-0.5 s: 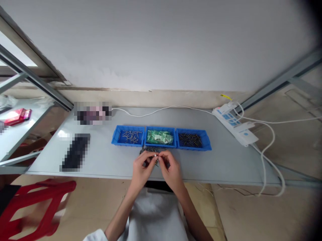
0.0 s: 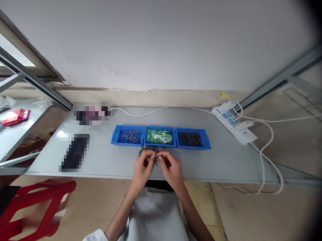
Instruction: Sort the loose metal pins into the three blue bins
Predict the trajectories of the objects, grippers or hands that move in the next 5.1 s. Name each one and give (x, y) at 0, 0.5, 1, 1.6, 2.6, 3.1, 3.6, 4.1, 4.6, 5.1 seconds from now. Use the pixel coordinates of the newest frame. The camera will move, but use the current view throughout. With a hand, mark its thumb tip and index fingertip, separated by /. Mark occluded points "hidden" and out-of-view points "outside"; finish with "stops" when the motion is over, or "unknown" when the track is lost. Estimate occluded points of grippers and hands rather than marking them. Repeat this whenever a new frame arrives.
left hand: (154, 155)/(154, 155) (155, 157)/(158, 156) (154, 157)/(157, 156) (154, 156)/(157, 155) (135, 151)/(138, 149) (137, 151)/(140, 149) (142, 155)/(145, 151) (154, 162)/(157, 160) (150, 159)/(152, 158) (151, 159)/(152, 159)
right hand: (160, 157)/(157, 156) (160, 158)/(157, 156) (160, 157)/(158, 156) (161, 157)/(158, 156) (154, 163)/(153, 164) (155, 163)/(153, 166) (153, 163)/(152, 166) (157, 159)/(156, 160) (156, 160)/(153, 161) (155, 161)/(154, 158)

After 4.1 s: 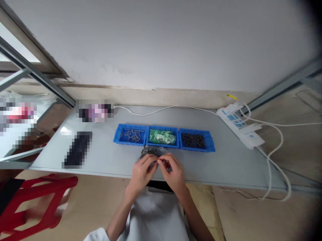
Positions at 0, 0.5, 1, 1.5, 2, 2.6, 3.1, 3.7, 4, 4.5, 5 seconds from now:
left hand: (156, 162)/(159, 161) (153, 159)/(154, 159) (153, 160)/(154, 159) (152, 159)/(153, 158) (147, 155)/(149, 158) (155, 162)/(156, 164) (154, 161)/(157, 162) (153, 161)/(156, 160) (154, 162)/(157, 160) (137, 153)/(139, 153) (141, 152)/(144, 154)
right hand: (160, 160)/(158, 160) (159, 160)/(155, 161) (158, 162)/(157, 159) (179, 151)/(179, 149) (159, 164)/(158, 164) (158, 160)/(157, 160) (157, 162)/(156, 159) (157, 162)/(157, 161) (158, 162)/(157, 162) (183, 151)/(182, 149) (160, 160)/(160, 160)

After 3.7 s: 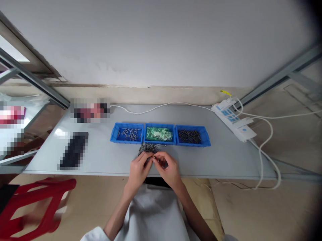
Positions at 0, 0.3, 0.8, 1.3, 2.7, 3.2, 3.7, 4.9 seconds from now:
dark metal pin: hidden hidden hidden (156, 157) (154, 156) (155, 150) (155, 153) (190, 141)
left hand: (151, 158)/(154, 157) (152, 159)/(154, 157) (134, 151)/(137, 151) (138, 150)/(141, 151) (151, 158)/(153, 158) (152, 150)/(152, 149) (153, 155)/(156, 154) (143, 154)/(146, 153)
right hand: (155, 158)/(154, 158) (156, 158)/(155, 159) (180, 147)/(179, 145) (158, 156)/(157, 157) (156, 158)/(154, 156) (158, 153)/(156, 147) (158, 156)/(155, 152) (190, 143)/(191, 141)

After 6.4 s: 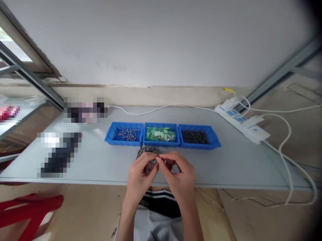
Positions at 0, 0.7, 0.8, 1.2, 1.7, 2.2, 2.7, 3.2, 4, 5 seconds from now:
dark metal pin: (157, 157) (153, 154) (153, 154) (152, 153) hidden hidden hidden hidden hidden hidden
silver metal pin: hidden hidden hidden hidden hidden hidden (164, 154) (157, 156) (156, 156) (190, 142)
left hand: (155, 162)/(159, 161) (150, 157)/(154, 154) (150, 157)/(153, 154) (150, 156)/(154, 154) (144, 151)/(147, 152) (143, 151)/(147, 153) (150, 154)/(154, 155) (154, 158)/(157, 159) (153, 158)/(155, 158) (145, 151)/(148, 153)
right hand: (159, 159)/(159, 160) (154, 155)/(152, 151) (154, 155)/(152, 150) (154, 155)/(150, 151) (200, 139)/(205, 135) (163, 156)/(161, 152) (166, 155)/(165, 156) (161, 155)/(157, 154) (159, 156)/(154, 156) (192, 144)/(192, 144)

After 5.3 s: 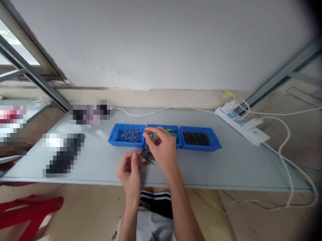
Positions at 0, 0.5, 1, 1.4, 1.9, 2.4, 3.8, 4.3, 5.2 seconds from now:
silver metal pin: hidden (166, 150) (166, 152) (158, 154) (156, 157) (156, 155) (127, 138) hidden hidden
left hand: (136, 153)/(140, 155) (136, 151)/(140, 154) (137, 151)/(141, 154) (155, 156)/(157, 154) (158, 159)/(157, 160) (154, 158)/(155, 158) (130, 143)/(128, 145) (124, 151)/(125, 159) (125, 148)/(126, 157)
right hand: (148, 134)/(145, 132) (169, 154)/(167, 152) (168, 153)/(168, 156) (160, 155)/(159, 156) (159, 156)/(157, 159) (158, 157)/(157, 157) (163, 156)/(160, 159) (166, 154)/(164, 154) (160, 153)/(160, 157)

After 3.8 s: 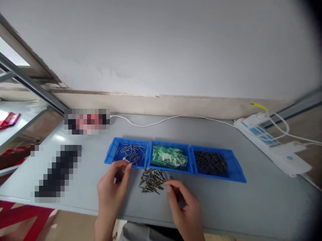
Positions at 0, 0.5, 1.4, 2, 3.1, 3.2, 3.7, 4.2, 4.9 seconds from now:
silver metal pin: hidden hidden (162, 177) (159, 188) (157, 188) (158, 188) (145, 177) hidden hidden
dark metal pin: hidden hidden hidden hidden hidden hidden hidden (156, 193) (164, 189)
left hand: (129, 165)/(127, 167) (120, 176)/(122, 186) (123, 173)/(124, 183) (158, 190)/(161, 188) (155, 188)/(159, 187) (156, 188)/(159, 187) (141, 181)/(144, 176) (130, 178)/(135, 173) (157, 192)/(165, 188)
right hand: (168, 187)/(164, 188) (171, 181)/(169, 180) (164, 178)/(164, 181) (162, 190)/(160, 192) (163, 191)/(158, 186) (163, 191)/(158, 187) (166, 191)/(160, 187) (158, 195)/(158, 192) (166, 192)/(164, 191)

